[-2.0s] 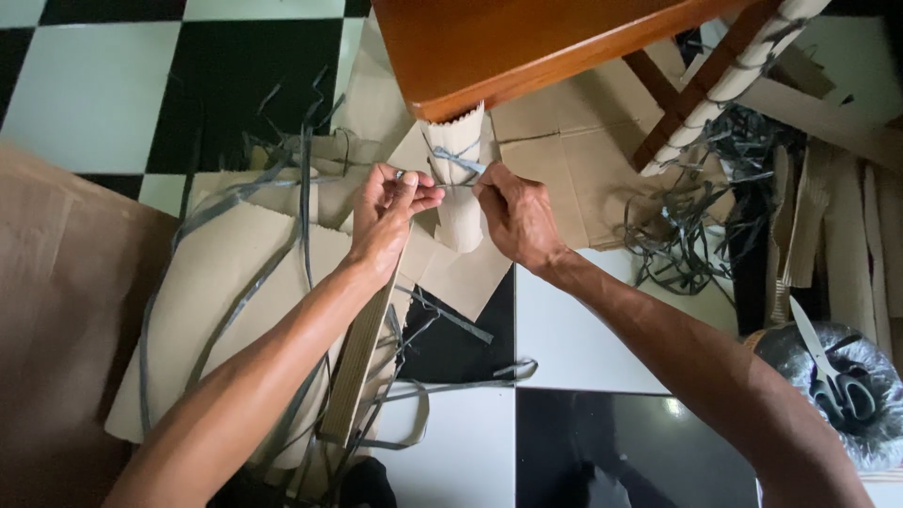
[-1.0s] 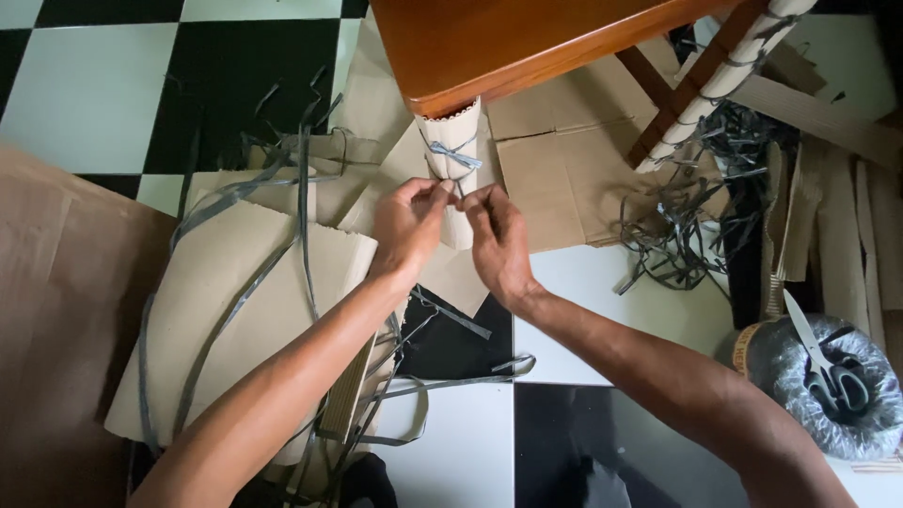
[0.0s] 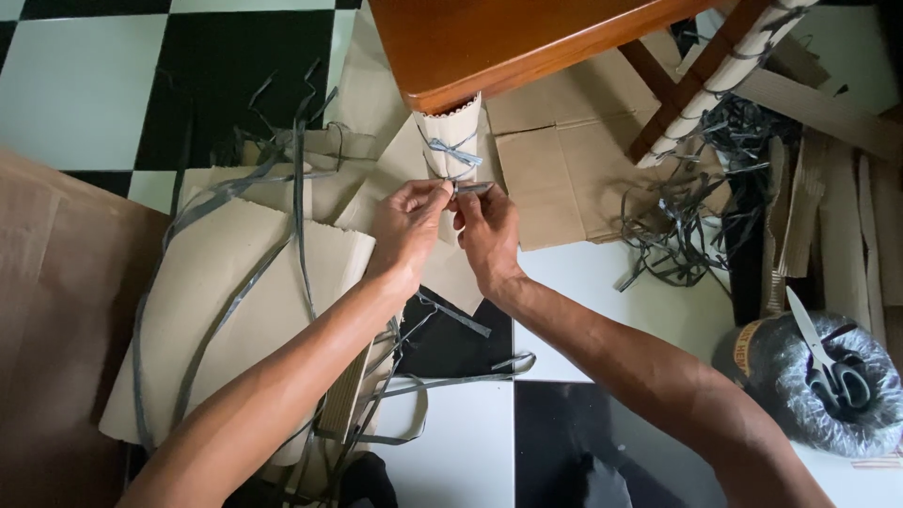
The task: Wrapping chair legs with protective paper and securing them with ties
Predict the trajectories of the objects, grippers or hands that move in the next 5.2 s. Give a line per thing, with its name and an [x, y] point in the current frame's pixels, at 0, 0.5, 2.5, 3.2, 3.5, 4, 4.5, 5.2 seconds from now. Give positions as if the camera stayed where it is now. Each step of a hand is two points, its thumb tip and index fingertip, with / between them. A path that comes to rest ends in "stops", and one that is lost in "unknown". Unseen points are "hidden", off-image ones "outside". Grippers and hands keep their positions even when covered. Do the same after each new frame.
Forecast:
grey plastic tie strip: hidden hidden hidden [655, 211] [650, 199] [486, 153] [425, 183] [424, 203]
left hand: [453, 187]/[452, 186] [447, 191]/[436, 182] outside/[623, 503] [559, 346]/[590, 363] [426, 267]/[448, 272] [420, 179]/[431, 124] [415, 195]/[411, 201] [419, 222]/[417, 229]
right hand: [465, 193]/[457, 199] [462, 183]/[451, 193] [603, 219]/[610, 224] [632, 233]/[642, 233] [664, 203]/[659, 217] [479, 157]/[470, 154] [498, 172]/[492, 169] [505, 230]/[478, 219]

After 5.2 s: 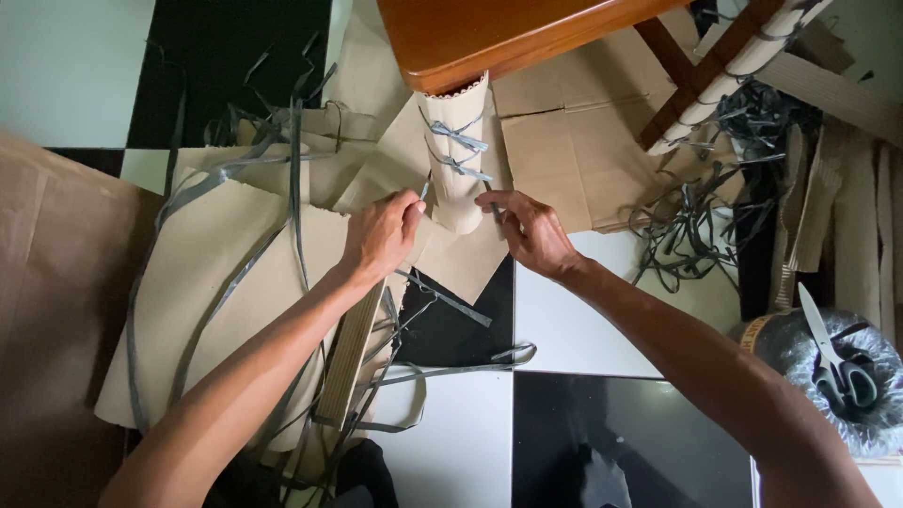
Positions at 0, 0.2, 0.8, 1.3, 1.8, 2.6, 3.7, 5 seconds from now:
grey plastic tie strip: [426, 186] [431, 189] [449, 206] [454, 197] [451, 196] [460, 196] stops
left hand: [421, 207]/[419, 213] [424, 211]/[422, 219] [457, 240]/[460, 241] [472, 224]/[467, 230] [448, 210]/[442, 209] [448, 197]/[446, 197] [437, 195]/[432, 194] [461, 205]/[461, 200]
right hand: [508, 215]/[481, 203] [504, 210]/[487, 201] [461, 201]/[457, 195] [466, 213]/[463, 216] [464, 208]/[457, 206] [480, 198]/[479, 204] [477, 195]/[477, 190] [479, 199]/[471, 200]

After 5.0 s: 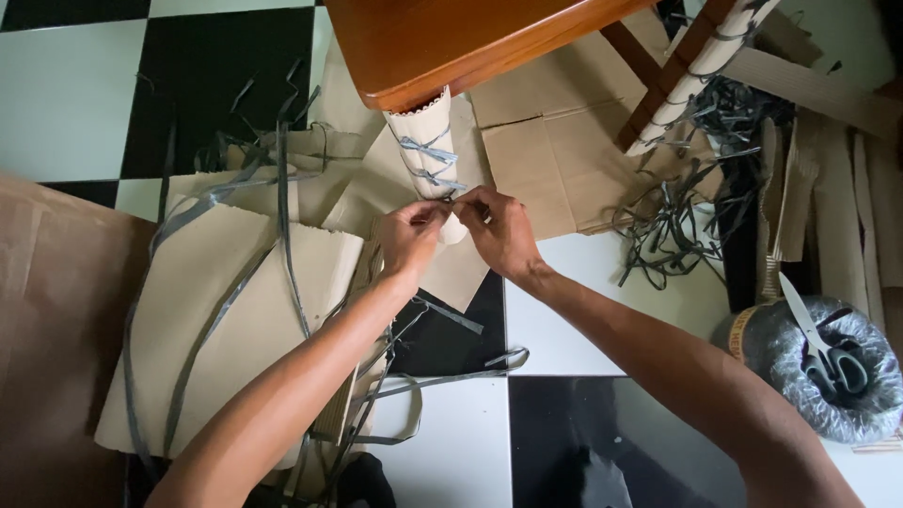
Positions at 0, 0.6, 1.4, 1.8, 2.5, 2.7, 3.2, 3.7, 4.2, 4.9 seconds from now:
grey plastic tie strip: hidden hidden hidden hidden hidden hidden hidden hidden [631, 209] [628, 150]
left hand: [447, 216]/[448, 211] [441, 198]/[437, 210] [449, 207]/[444, 214] [445, 211]/[437, 211] [441, 206]/[438, 204] [432, 201]/[432, 198] [429, 200]/[429, 197] [398, 230]/[400, 224] [390, 250]/[390, 243] [388, 228]/[384, 217]
right hand: [462, 210]/[455, 211] [457, 219]/[446, 223] [452, 208]/[445, 211] [456, 202]/[447, 213] [456, 196]/[449, 209] [459, 193]/[454, 203] [463, 190]/[456, 198] [608, 218]/[633, 213] [601, 229]/[608, 223] [625, 171]/[624, 161]

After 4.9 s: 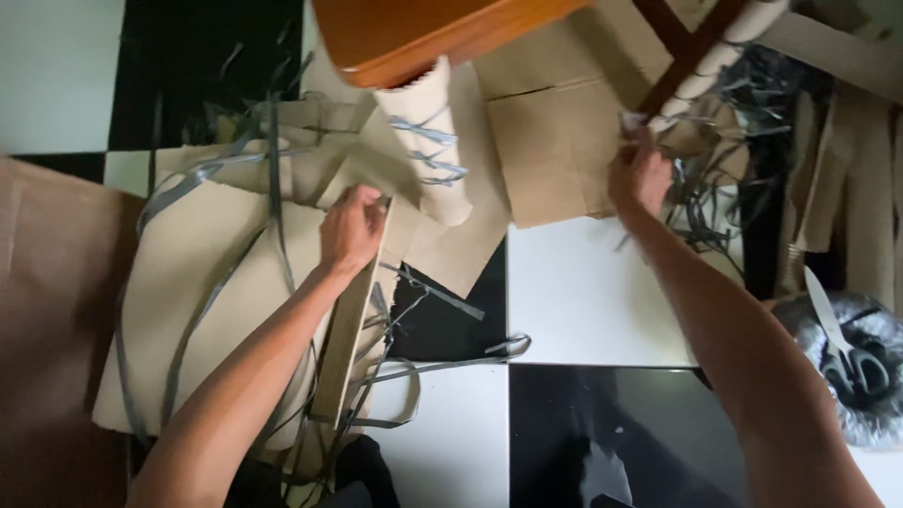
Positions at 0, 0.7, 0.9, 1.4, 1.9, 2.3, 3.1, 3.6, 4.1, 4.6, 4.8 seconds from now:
grey plastic tie strip: [634, 127] [478, 150] [410, 181] [467, 197] [443, 212] [430, 209] [440, 211] [437, 211] [445, 211] stops
left hand: [379, 211]/[375, 199] [407, 173]/[416, 163] [400, 191]/[404, 195] [401, 207]/[403, 212] [422, 242]/[419, 245] [448, 235]/[444, 241] [435, 229]/[435, 214] [435, 217]/[437, 228] [444, 211]/[441, 219] [414, 202]/[410, 212] [414, 205]/[415, 213]
right hand: [630, 150]/[629, 139] [478, 150]/[481, 154] [491, 166]/[482, 166] [480, 212]/[466, 208] [457, 214]/[449, 203] [445, 221]/[434, 215] [445, 222]/[444, 223] [444, 219]/[439, 218] [451, 227]/[448, 225] [474, 203]/[472, 206] [475, 197]/[473, 199]

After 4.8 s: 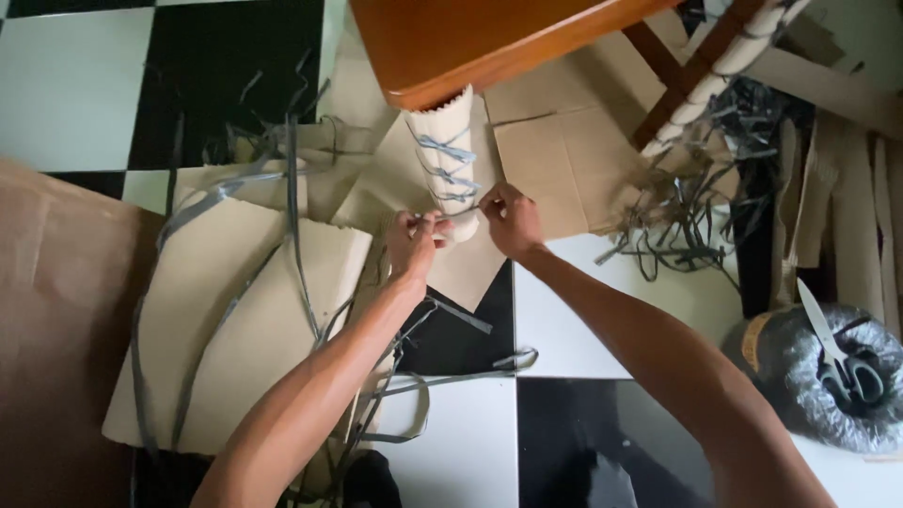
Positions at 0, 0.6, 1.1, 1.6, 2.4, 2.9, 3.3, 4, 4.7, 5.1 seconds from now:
left hand: [427, 211]/[428, 219] [435, 216]/[429, 221] [433, 217]/[432, 222] [430, 218]/[428, 222] [451, 221]/[452, 217] [450, 213]/[448, 216] [455, 211]/[451, 214] [458, 215]/[456, 225] [455, 215]/[448, 212] [454, 212]/[452, 208]
right hand: [485, 204]/[484, 206] [477, 224]/[473, 226] [486, 221]/[482, 221] [469, 218]/[472, 219] [477, 212]/[471, 214] [462, 224]/[451, 228] [457, 224]/[447, 231] [462, 218]/[458, 223] [465, 210]/[459, 214] [464, 206]/[459, 212]

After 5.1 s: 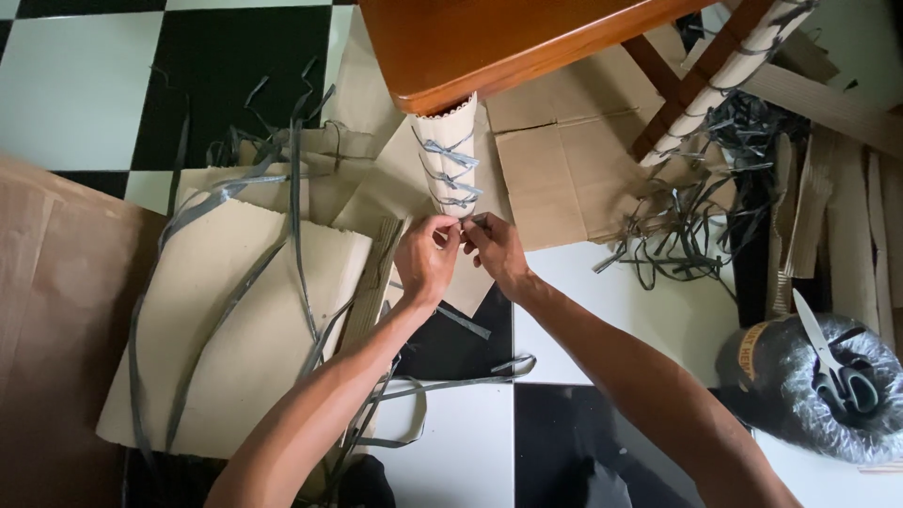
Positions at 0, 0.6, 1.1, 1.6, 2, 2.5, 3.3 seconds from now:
right hand: [467, 223]/[462, 229] [476, 219]/[469, 225] [474, 222]/[467, 229] [475, 226]/[464, 225] [471, 235]/[466, 239] [468, 234]/[462, 240] [466, 248]/[462, 249]

